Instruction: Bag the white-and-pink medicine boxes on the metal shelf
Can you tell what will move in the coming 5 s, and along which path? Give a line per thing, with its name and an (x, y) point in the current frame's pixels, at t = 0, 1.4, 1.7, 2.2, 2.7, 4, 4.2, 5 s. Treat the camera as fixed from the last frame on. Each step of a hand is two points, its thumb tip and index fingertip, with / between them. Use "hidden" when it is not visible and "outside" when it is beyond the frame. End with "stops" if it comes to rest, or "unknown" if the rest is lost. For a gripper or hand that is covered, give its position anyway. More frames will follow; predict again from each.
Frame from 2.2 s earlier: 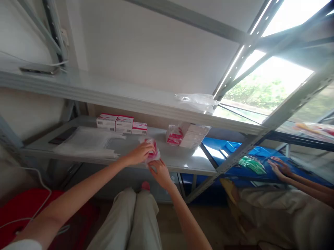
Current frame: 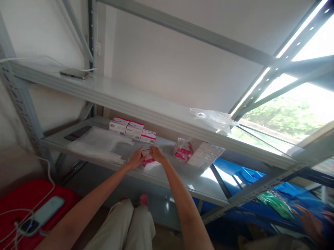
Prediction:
clear plastic bag: (149, 160) (151, 166) (151, 167) (150, 167) (153, 164) (150, 168) (149, 169) (153, 167)
left hand: (146, 155)/(144, 146) (142, 174)/(142, 171) (140, 162)/(140, 157) (141, 153)/(140, 155) (145, 150)/(145, 148) (143, 156)/(146, 155) (144, 156)/(146, 153) (148, 161)/(154, 153)
right hand: (150, 151)/(149, 147) (162, 171)/(162, 170) (160, 179)/(158, 178) (164, 169)/(163, 157) unknown

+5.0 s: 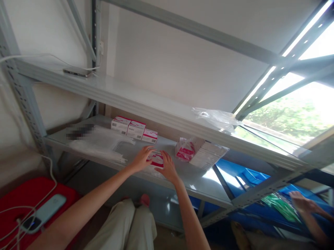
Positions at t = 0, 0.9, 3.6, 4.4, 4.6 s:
white-and-pink medicine box: (156, 159) (157, 149) (152, 132) stops
clear plastic bag: (154, 170) (154, 170) (152, 152) (150, 185) (150, 193)
left hand: (150, 160)/(156, 152) (152, 155)/(159, 142) unknown
right hand: (158, 167)/(160, 152) (159, 158)/(158, 142) (139, 154)/(143, 149) (158, 174)/(161, 165) (158, 178)/(162, 169)

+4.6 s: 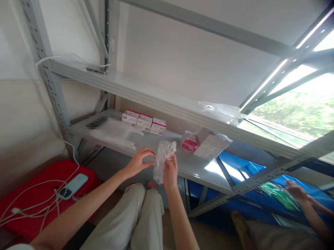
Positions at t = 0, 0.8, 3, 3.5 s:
clear plastic bag: (164, 160) (159, 159) (160, 145) (161, 150)
left hand: (156, 164)/(156, 159) (141, 143)/(140, 144) unknown
right hand: (167, 160)/(170, 154) (187, 159)/(185, 156) (166, 151)/(165, 152) (166, 158)/(167, 155)

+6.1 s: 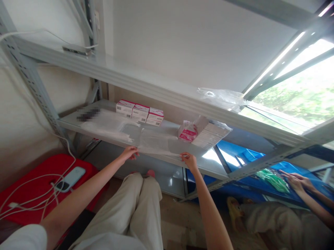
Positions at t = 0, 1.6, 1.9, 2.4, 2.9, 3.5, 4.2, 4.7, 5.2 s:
clear plastic bag: (159, 144) (150, 151) (152, 155) (148, 155) (151, 156) (145, 131) (109, 127) (113, 128) (110, 125)
left hand: (140, 150)/(138, 151) (134, 158)/(133, 162) (132, 157)/(132, 161) (134, 158)/(135, 159) unknown

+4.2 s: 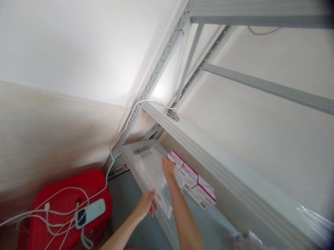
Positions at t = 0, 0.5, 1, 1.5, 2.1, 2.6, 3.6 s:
left hand: (156, 187)/(160, 201) (159, 188)/(162, 204) (175, 242)/outside outside (214, 246)/outside outside outside
right hand: (164, 158)/(166, 160) (166, 163)/(166, 164) (180, 189)/(178, 182) outside outside outside outside

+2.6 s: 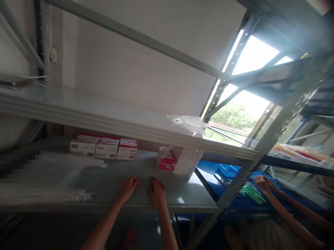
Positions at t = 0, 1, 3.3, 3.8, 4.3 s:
white-and-pink medicine box: (168, 156) (168, 156) (151, 165) (138, 175) (136, 177)
clear plastic bag: (166, 153) (166, 153) (149, 166) (137, 177) (136, 178)
left hand: (139, 178)/(140, 185) (142, 181)/(142, 186) (147, 166)/(147, 164) (134, 176)/(135, 171) (124, 177)/(125, 177)
right hand: (151, 186)/(150, 179) (153, 186)/(151, 180) (155, 173)/(163, 162) (151, 176)/(153, 165) (151, 172)/(149, 172)

